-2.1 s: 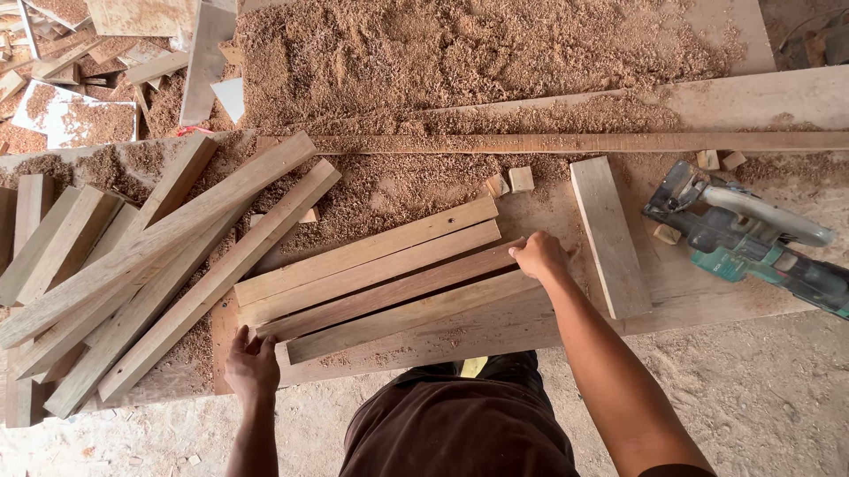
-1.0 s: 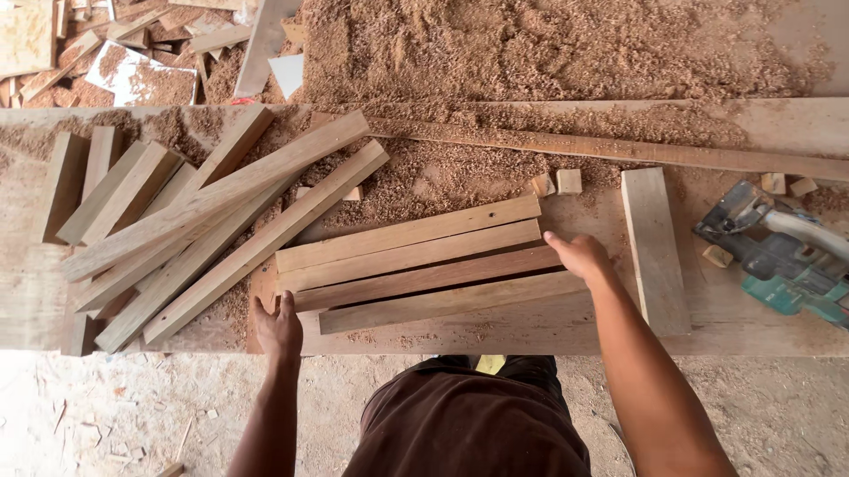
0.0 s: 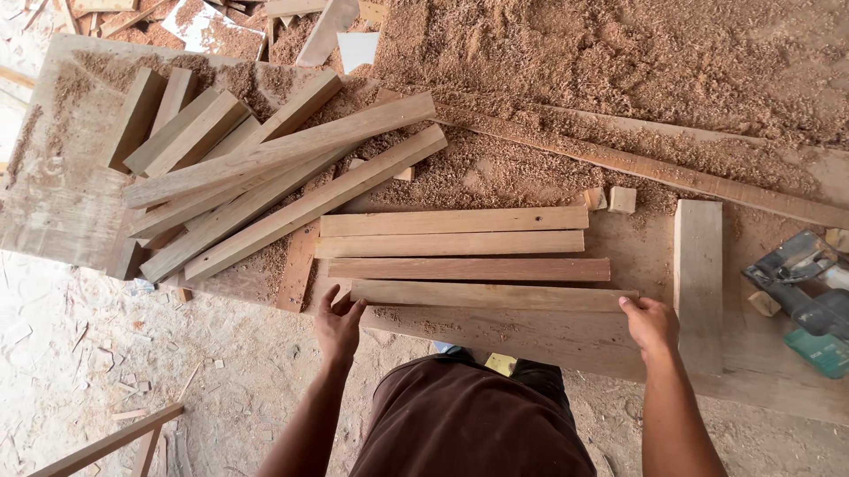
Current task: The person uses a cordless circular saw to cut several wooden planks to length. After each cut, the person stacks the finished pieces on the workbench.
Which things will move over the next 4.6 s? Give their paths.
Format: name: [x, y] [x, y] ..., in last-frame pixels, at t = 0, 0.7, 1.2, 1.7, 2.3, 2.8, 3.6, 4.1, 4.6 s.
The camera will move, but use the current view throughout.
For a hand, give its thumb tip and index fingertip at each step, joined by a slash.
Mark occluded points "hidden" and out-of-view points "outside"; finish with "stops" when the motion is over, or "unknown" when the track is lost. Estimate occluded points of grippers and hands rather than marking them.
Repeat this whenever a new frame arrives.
pale wooden plank: [494, 297] [487, 296] [478, 297] [477, 282] [601, 340] [768, 384] [759, 377] [600, 321] [555, 320]
reddish wooden plank: [470, 269] [470, 269] [470, 269] [470, 269] [470, 269] [474, 260] [484, 226] [449, 240] [449, 240]
tan wooden plank with a knot hole: hidden hidden [482, 311] [482, 311] [482, 311] [504, 290] [496, 247] [464, 257] [464, 257]
left hand: [363, 299]/[338, 282] [357, 295]/[341, 290] [337, 292]/[308, 287] [412, 246]/[338, 197] [589, 294]/[571, 219] [487, 298]/[502, 259] [516, 287]/[509, 217] [511, 334]/[520, 279] [530, 333]/[550, 274]
right hand: [619, 295]/[625, 297] [627, 300]/[633, 300] [615, 303]/[621, 311] [512, 289]/[517, 278] [578, 355]/[578, 306] [769, 371]/[757, 345] [790, 362]/[748, 328] [692, 324]/[674, 320] [705, 351]/[697, 346]

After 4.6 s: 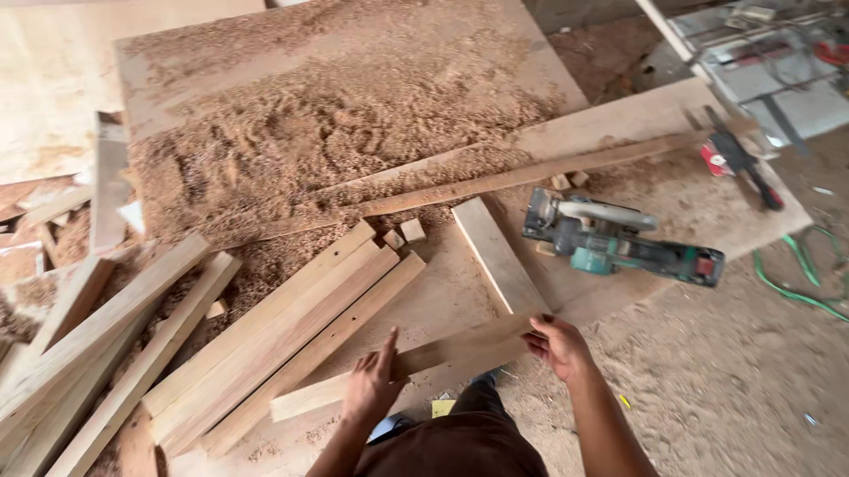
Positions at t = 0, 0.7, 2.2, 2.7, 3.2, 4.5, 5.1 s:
pale wooden plank: [411, 362] [437, 343] [529, 274] [529, 274] [529, 274] [438, 362] [440, 364]
teal cordless circular saw: [610, 238] [610, 238] [595, 239] [595, 239] [590, 240] [624, 331] [622, 345]
left hand: [409, 383]/[392, 325] [461, 358]/[437, 310] [784, 260]/[770, 251] unknown
right hand: [530, 312]/[528, 310] [565, 315]/[563, 306] [609, 283]/[607, 260] [607, 281]/[605, 259] [609, 280]/[607, 258] [668, 339]/[658, 347] [657, 355]/[647, 356]

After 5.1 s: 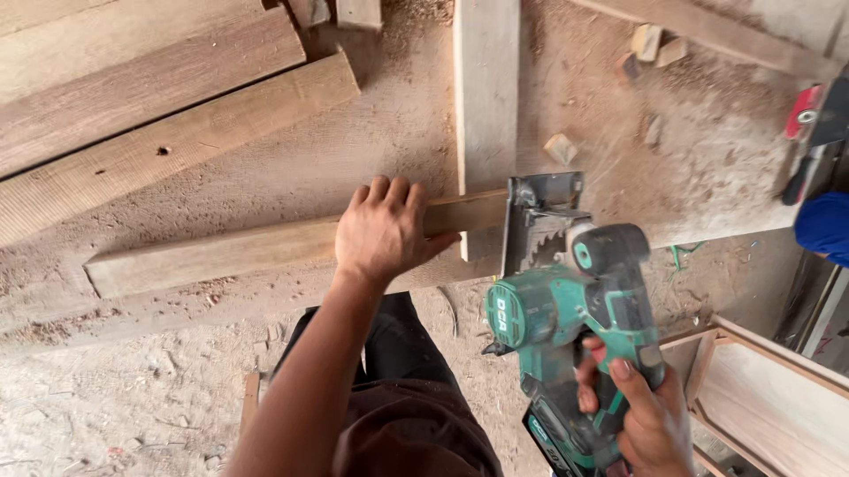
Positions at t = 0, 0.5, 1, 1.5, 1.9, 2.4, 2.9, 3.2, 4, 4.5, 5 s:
teal cordless circular saw: [577, 325] [561, 311] [601, 335] [583, 322] [576, 310] [580, 316] [591, 312] [593, 299] [609, 297] [617, 300] [621, 304]
small wooden offcut block: [560, 148] [560, 148] [631, 101] stops
left hand: [455, 239]/[409, 201] [449, 182]/[431, 160] [570, 87]/[558, 84] [421, 209]/[377, 175] [436, 216]/[378, 180] [447, 234]/[387, 183] [439, 243]/[408, 197] [447, 241]/[427, 197] [442, 236]/[418, 196] [444, 243]/[424, 199] [444, 246]/[425, 203]
right hand: [613, 358]/[591, 338] [583, 367]/[582, 342] [633, 397]/[620, 374] [617, 358]/[594, 347] [612, 337]/[591, 331] [609, 344]/[597, 347] [625, 353]/[610, 350] [624, 357]/[613, 346] [640, 367]/[630, 359] [650, 376]/[639, 369] [656, 382]/[645, 378]

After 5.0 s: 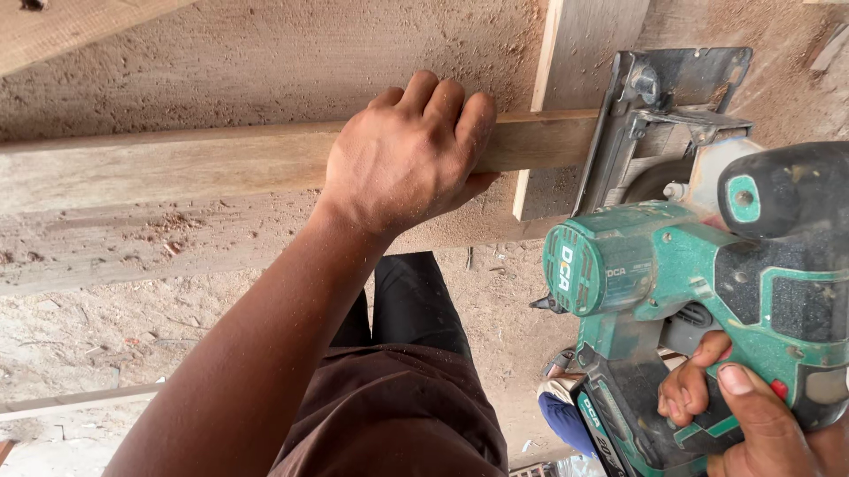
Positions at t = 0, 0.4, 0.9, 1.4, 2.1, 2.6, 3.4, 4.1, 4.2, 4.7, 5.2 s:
pale wooden plank: [305, 159] [303, 158] [301, 155] [297, 164] [304, 150] [306, 158] [309, 172] [314, 185] [315, 187] [313, 195] [322, 208]
teal cordless circular saw: [703, 272] [702, 269] [696, 269] [694, 265] [691, 264] [689, 266] [699, 259] [701, 257] stops
left hand: [488, 174]/[472, 106] [488, 175]/[471, 106] [488, 170]/[463, 105] [486, 179]/[460, 117] [486, 170]/[461, 104] [487, 173]/[462, 110] [487, 188]/[463, 131] [488, 201]/[464, 147] [488, 201]/[464, 150] [487, 207]/[460, 162] [483, 211]/[457, 182]
right hand: [730, 374]/[712, 365] [723, 368]/[705, 364] [717, 369]/[701, 361] [717, 370]/[705, 357] [712, 363]/[697, 353] [711, 361]/[692, 356] [738, 356]/[702, 352] [729, 360]/[715, 348] [728, 358]/[715, 346] [727, 351]/[718, 340] [728, 346]/[732, 325]

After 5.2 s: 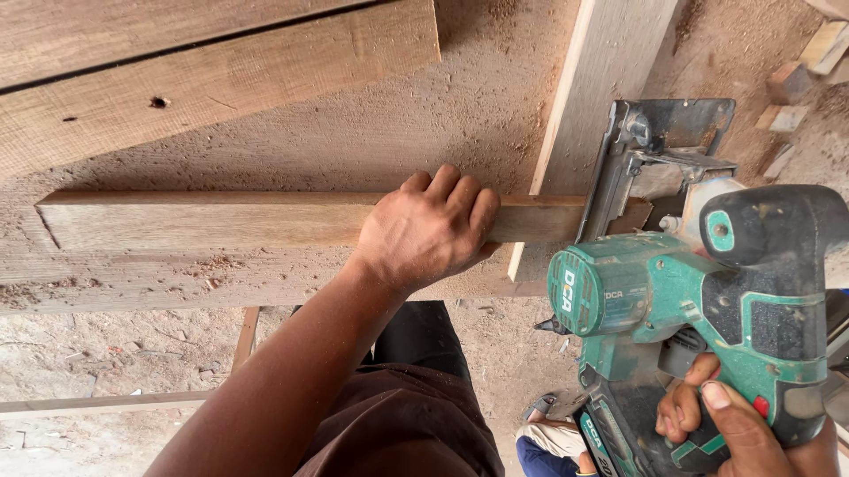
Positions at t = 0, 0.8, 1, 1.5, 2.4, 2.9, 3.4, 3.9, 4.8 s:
pale wooden plank: [342, 220] [347, 229] [358, 218] [367, 188] [366, 191] [378, 219] [427, 280] outside [277, 201]
teal cordless circular saw: [687, 294] [671, 289] [690, 305] [590, 356] [511, 358] [576, 340] [679, 326] [687, 298] [679, 290]
left hand: [491, 238]/[470, 208] [490, 248]/[472, 203] [489, 246]/[461, 198] [479, 220]/[462, 151] [506, 191]/[560, 187] [515, 215]/[538, 175] [558, 286]/[604, 275] outside outside
right hand: [712, 387]/[716, 367] [704, 361]/[691, 349] [705, 379]/[694, 369] [602, 399]/[599, 389] [490, 365]/[492, 364] [576, 373]/[572, 367] [698, 381]/[679, 356] [723, 328]/[680, 303] [730, 302]/[688, 279]

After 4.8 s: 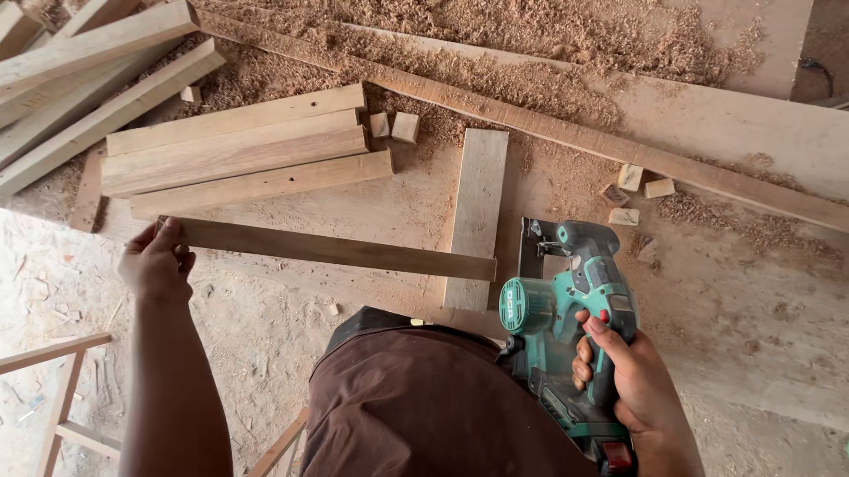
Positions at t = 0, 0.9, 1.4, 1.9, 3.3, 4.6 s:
pale wooden plank: [329, 249] [363, 257] [358, 255] [360, 245] [303, 203] [297, 204]
teal cordless circular saw: [570, 325] [588, 317] [624, 297] [607, 279] [510, 238] [510, 238]
left hand: [173, 217]/[166, 220] [408, 268]/[411, 248] [404, 264]/[403, 251] [404, 248]/[404, 232] [180, 231]/[161, 229] [174, 228]/[162, 224]
right hand: [594, 323]/[580, 318] [614, 319]/[609, 308] [601, 282]/[614, 280] [560, 264]/[575, 268] [424, 185]/[469, 179] [424, 178]/[434, 179]

